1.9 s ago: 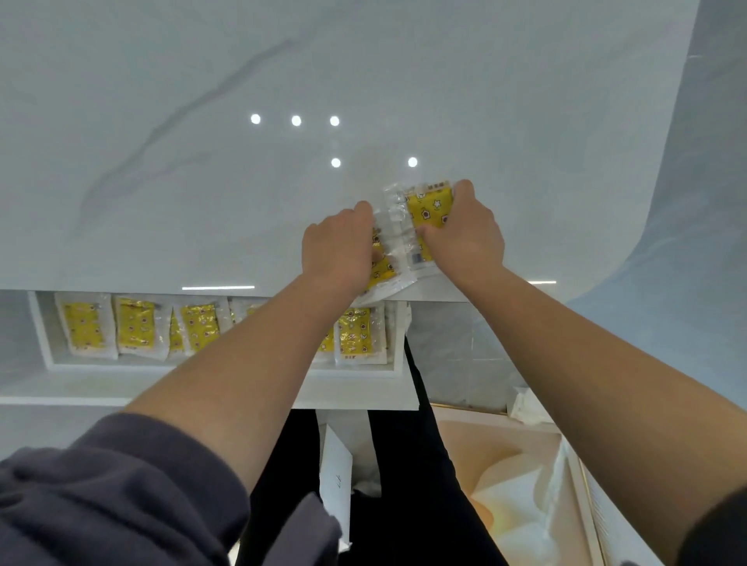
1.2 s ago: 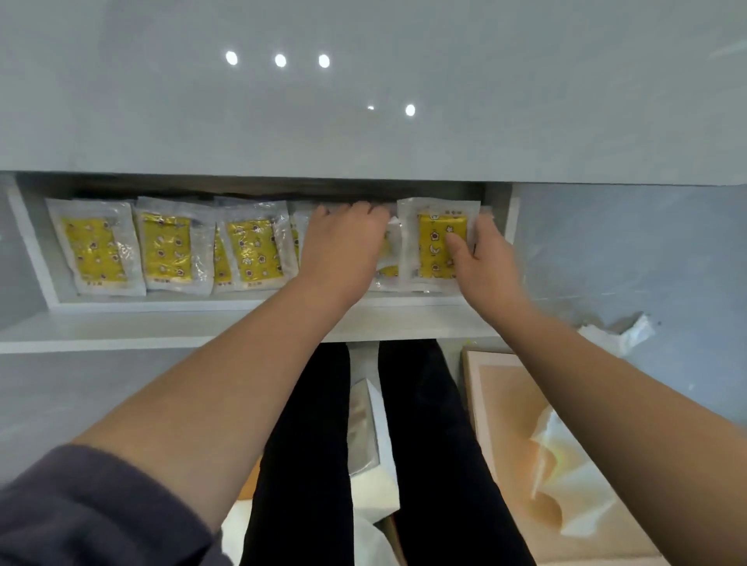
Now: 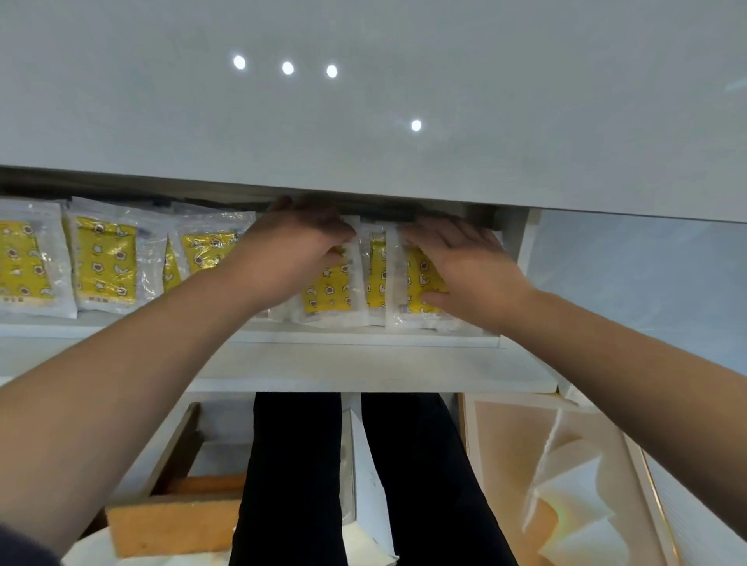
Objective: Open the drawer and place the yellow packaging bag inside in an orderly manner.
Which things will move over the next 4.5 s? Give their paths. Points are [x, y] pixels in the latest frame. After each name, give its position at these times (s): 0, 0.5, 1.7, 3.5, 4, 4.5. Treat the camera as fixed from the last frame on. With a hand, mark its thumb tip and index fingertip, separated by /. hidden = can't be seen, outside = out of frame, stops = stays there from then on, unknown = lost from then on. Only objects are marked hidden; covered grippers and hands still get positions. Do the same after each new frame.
yellow packaging bag: [20, 259] [20, 259] [20, 259] [40, 259] [26, 261] [13, 270]
left hand: [334, 257]/[340, 236] [344, 276]/[340, 207] [130, 297]/[120, 207] outside outside/[48, 188] [50, 240]/[43, 168]
right hand: [421, 292]/[406, 219] [419, 292]/[422, 226] [154, 272]/[147, 196] [127, 283]/[104, 185] [70, 221]/[80, 203] [74, 214]/[94, 192]

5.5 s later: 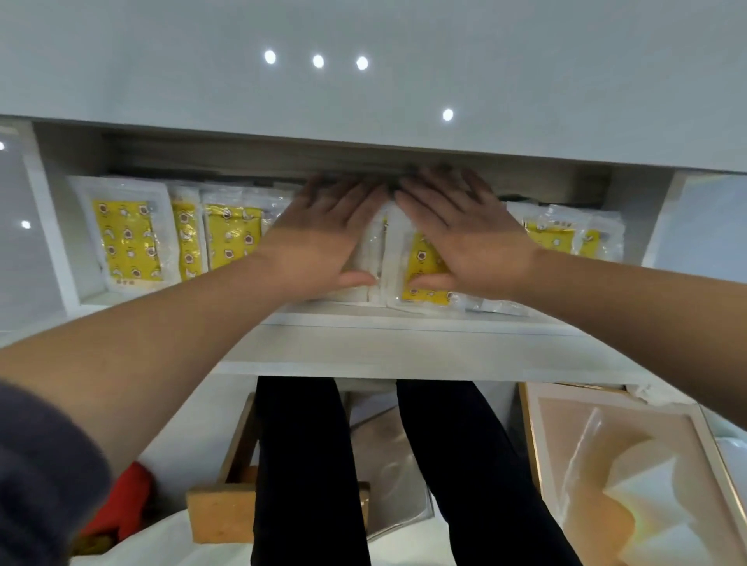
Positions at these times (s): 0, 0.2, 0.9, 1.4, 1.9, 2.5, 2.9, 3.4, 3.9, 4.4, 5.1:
yellow packaging bag: [546, 251] [546, 251] [546, 251] [546, 251] [546, 251] [541, 264] [537, 265] [530, 260] stops
yellow packaging bag: [430, 264] [430, 264] [441, 259] [406, 254] [365, 259] [358, 257] stops
left hand: [370, 279]/[373, 186] [359, 282]/[361, 194] [414, 229]/[410, 189] [391, 219]/[378, 203] [376, 260]/[370, 169] [488, 250]/[494, 170] [478, 235]/[474, 168] [468, 209]/[435, 194] [479, 216]/[443, 187] [475, 225]/[469, 165] [314, 208]/[314, 174]
right hand: [410, 281]/[408, 195] [397, 269]/[393, 191] [440, 239]/[436, 198] [429, 246]/[428, 197] [396, 226]/[395, 194] [523, 227]/[523, 199] [511, 234]/[507, 185] [492, 212]/[500, 205] [508, 210]/[506, 188] [522, 209]/[524, 173] [348, 212]/[345, 169]

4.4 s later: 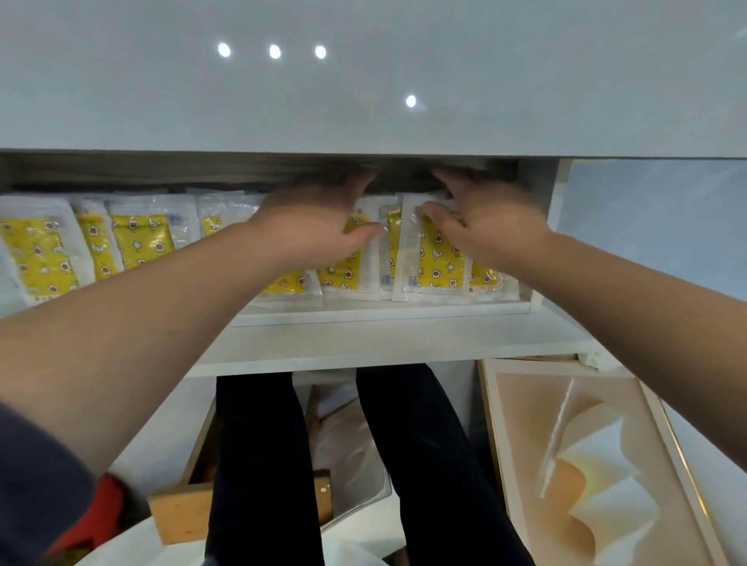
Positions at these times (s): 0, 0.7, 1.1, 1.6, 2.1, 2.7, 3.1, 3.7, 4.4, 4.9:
left hand: [381, 218]/[375, 159] [223, 212]/[224, 177] [196, 210]/[206, 191] [129, 220]/[128, 175] [115, 248]/[120, 183] [181, 274]/[187, 193] [257, 277]/[261, 202] [367, 259]/[372, 168] [300, 331]/[301, 264] [207, 365]/[231, 296]
right hand: [424, 199]/[430, 164] [258, 213]/[255, 170] [231, 212]/[228, 178] [163, 219]/[170, 184] [159, 240]/[156, 188] [267, 268]/[270, 194] [397, 253]/[409, 177] [427, 266]/[415, 185] [383, 348]/[377, 260] [372, 353]/[327, 295]

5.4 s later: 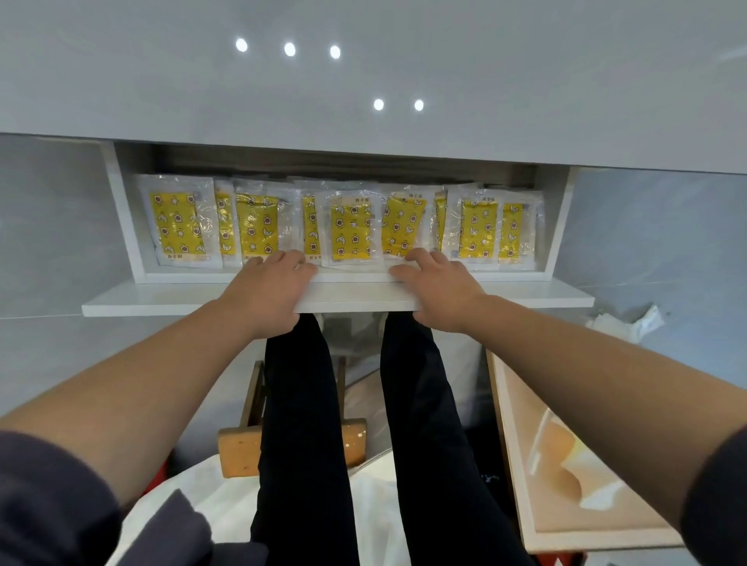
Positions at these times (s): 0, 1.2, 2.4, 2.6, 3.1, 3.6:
white drawer: [341, 254] [340, 254] [338, 180] [337, 179] [336, 169] hidden
left hand: [300, 310]/[317, 260] [297, 316]/[309, 258] [257, 217]/[291, 195] [274, 204]/[323, 141] [305, 205]/[331, 68] [282, 124]/[330, 26]
right hand: [412, 309]/[392, 267] [397, 324]/[376, 270] [453, 227]/[396, 177] [446, 218]/[383, 159] [411, 210]/[373, 93] [436, 134]/[368, 61]

